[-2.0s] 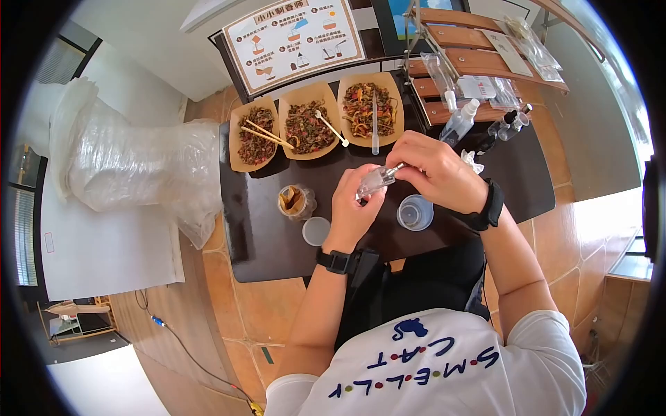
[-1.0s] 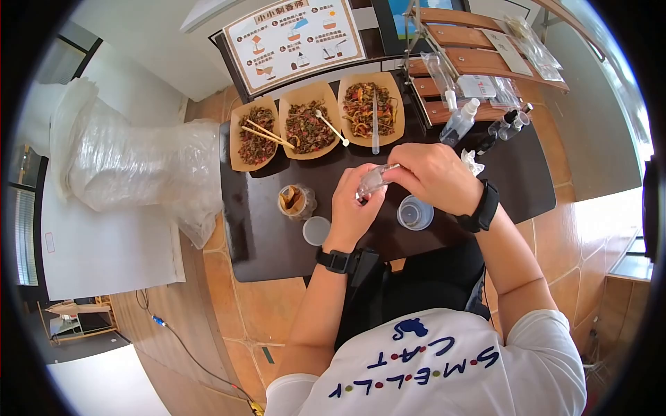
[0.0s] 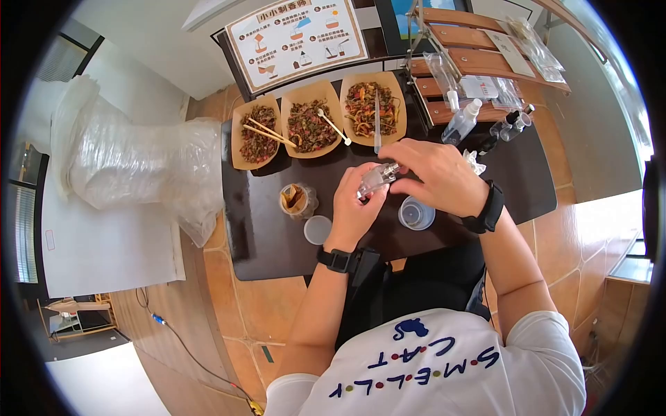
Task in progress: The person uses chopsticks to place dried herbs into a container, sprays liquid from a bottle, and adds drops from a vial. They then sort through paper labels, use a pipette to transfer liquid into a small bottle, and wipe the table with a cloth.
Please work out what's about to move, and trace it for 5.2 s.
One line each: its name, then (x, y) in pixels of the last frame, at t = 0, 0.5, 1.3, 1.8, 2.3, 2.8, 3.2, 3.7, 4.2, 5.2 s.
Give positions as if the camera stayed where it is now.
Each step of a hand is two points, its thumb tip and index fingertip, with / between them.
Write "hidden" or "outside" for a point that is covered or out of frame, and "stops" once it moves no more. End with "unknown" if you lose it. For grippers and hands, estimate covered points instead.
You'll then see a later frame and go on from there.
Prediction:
small clear glass perfume bottle with silver top: (376, 179) (374, 182) (419, 177) (495, 150) (483, 158) (486, 150) (481, 141) (476, 131) stops
crumpled white tissue: (473, 162) (473, 162) (473, 162) (473, 162) (477, 181) (483, 186) stops
left hand: (384, 189)/(375, 166) (385, 189)/(377, 165) (395, 193)/(355, 148) (384, 187)/(373, 164) (382, 184)/(377, 170) stops
right hand: (393, 177)/(397, 165) (391, 174)/(395, 166) (427, 193)/(428, 163) (499, 161)/(511, 145) (482, 164)/(493, 154) (487, 158)/(498, 146) (483, 148)/(493, 132) (479, 137)/(481, 114) (492, 157)/(502, 140) (485, 165)/(492, 146)

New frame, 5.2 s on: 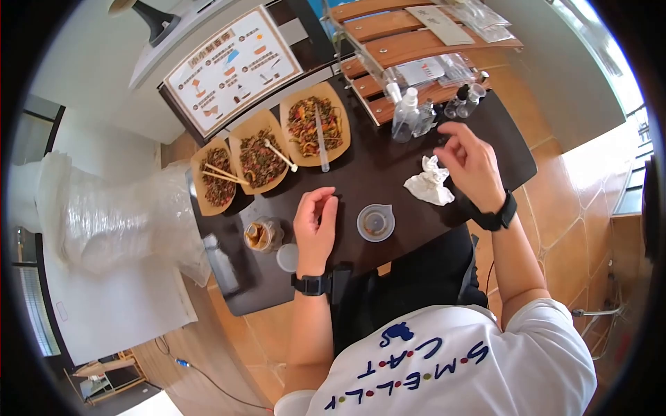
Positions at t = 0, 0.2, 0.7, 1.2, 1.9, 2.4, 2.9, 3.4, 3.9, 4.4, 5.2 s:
clear plastic measuring cup: (376, 223) (376, 223) (369, 213) (355, 204) stops
folded brown filter paper: (257, 235) (257, 235) (257, 235) (257, 235) (257, 235) (257, 235) (256, 235) (259, 235) (256, 230) (357, 202) (359, 202)
left hand: (333, 199)/(331, 190) (332, 201)/(331, 192) (332, 199)/(331, 192) (332, 199)/(331, 192) (332, 200)/(333, 193) (322, 227)/(318, 218) (259, 241)/(247, 228) (258, 236)/(249, 232) (246, 238)/(238, 235) (347, 211)/(342, 204) (369, 219)/(353, 188)
right hand: (439, 155)/(443, 132) (396, 243)/(387, 180) (373, 237)/(364, 192) (382, 239)/(372, 165) (363, 187)/(357, 170) (359, 169)/(353, 162) (358, 167)/(356, 159) unknown

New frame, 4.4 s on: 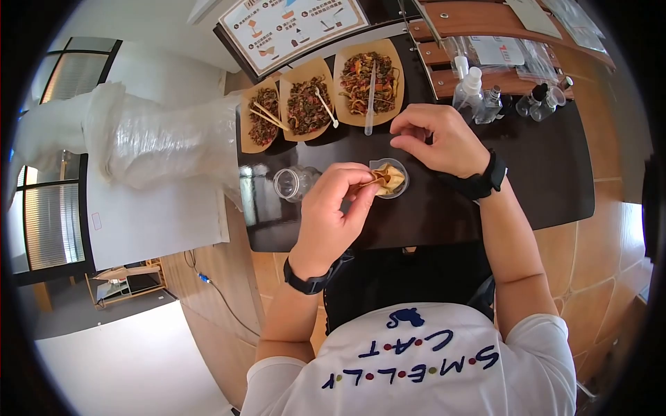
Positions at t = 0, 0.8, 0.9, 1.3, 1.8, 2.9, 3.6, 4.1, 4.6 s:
round translucent jar lid: (310, 212) (310, 212) (311, 212) (315, 211) (324, 212) (348, 202) (348, 202) (348, 202) (333, 210)
small clear glass jar: (296, 184) (296, 184) (296, 184) (296, 184) (296, 184) (289, 181) (305, 178) (311, 175) (311, 175)
left hand: (372, 186)/(367, 177) (395, 200)/(384, 164) (377, 196)/(363, 165) (311, 219)/(295, 213) (335, 223)/(310, 203) (309, 191)/(274, 163) (323, 190)/(285, 161) (350, 220)/(327, 192) (343, 222)/(323, 199)

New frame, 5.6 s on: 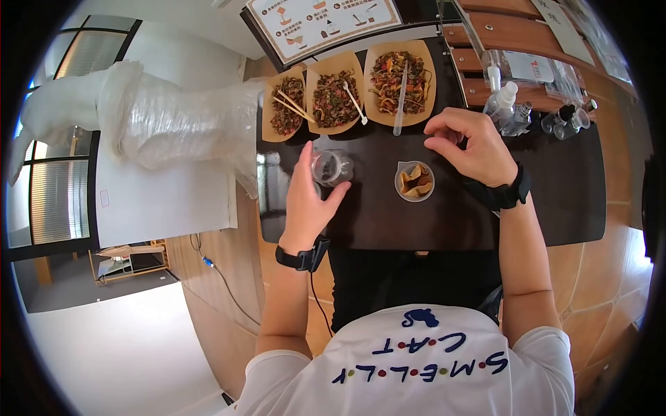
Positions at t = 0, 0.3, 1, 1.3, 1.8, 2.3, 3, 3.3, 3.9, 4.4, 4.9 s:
small clear glass jar: (332, 167) (287, 163) (343, 168) stops
long thin cream-colored spoon: (355, 103) (355, 103) (355, 103) (355, 103) (355, 103) (351, 100) (356, 76) (358, 83) (364, 88) (366, 93) (364, 94)
left hand: (346, 187)/(307, 142) (309, 175)/(260, 149) (338, 184)/(293, 154) (284, 174)/(287, 154) (276, 139)/(296, 132) (262, 152)/(281, 143) (283, 144)/(290, 139) stops
right hand: (430, 143)/(434, 134) (429, 145)/(433, 135) (430, 143)/(434, 133) (426, 149)/(426, 134) (403, 139)/(399, 121) (355, 129)/(356, 98) (371, 77)/(376, 79) (375, 81)/(379, 83) (381, 84)/(385, 84) (379, 96)/(385, 94) (379, 99)/(384, 100)

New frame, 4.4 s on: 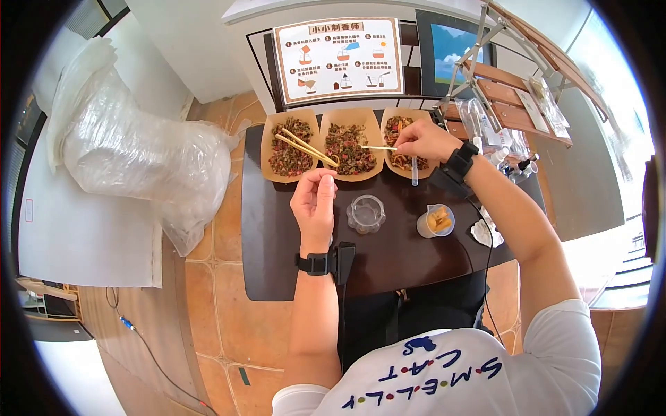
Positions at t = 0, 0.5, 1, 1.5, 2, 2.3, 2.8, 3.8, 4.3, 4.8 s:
long thin cream-colored spoon: (380, 148) (381, 148) (384, 146) (388, 145) (397, 171) (400, 198) (390, 187) (380, 154) stops
right hand: (399, 152)/(399, 151) (400, 154)/(400, 156) (404, 153)/(404, 155) (410, 154)/(408, 156) (426, 179)/(424, 181) (434, 202)/(430, 198) (432, 194)/(434, 192) (399, 160)/(400, 161) stops

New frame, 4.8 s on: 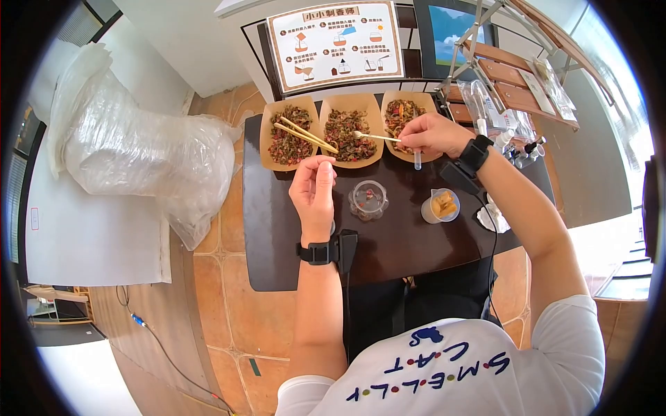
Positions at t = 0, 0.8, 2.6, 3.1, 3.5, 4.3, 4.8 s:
long thin cream-colored spoon: (380, 137) (380, 138) (380, 136) (380, 135) (386, 142) (395, 187) (382, 145)
right hand: (401, 143)/(400, 148) (403, 142)/(401, 142) (401, 142)/(400, 146) (404, 141)/(402, 146) (416, 150)/(411, 155) (432, 193)/(436, 191) (407, 152)/(409, 148)

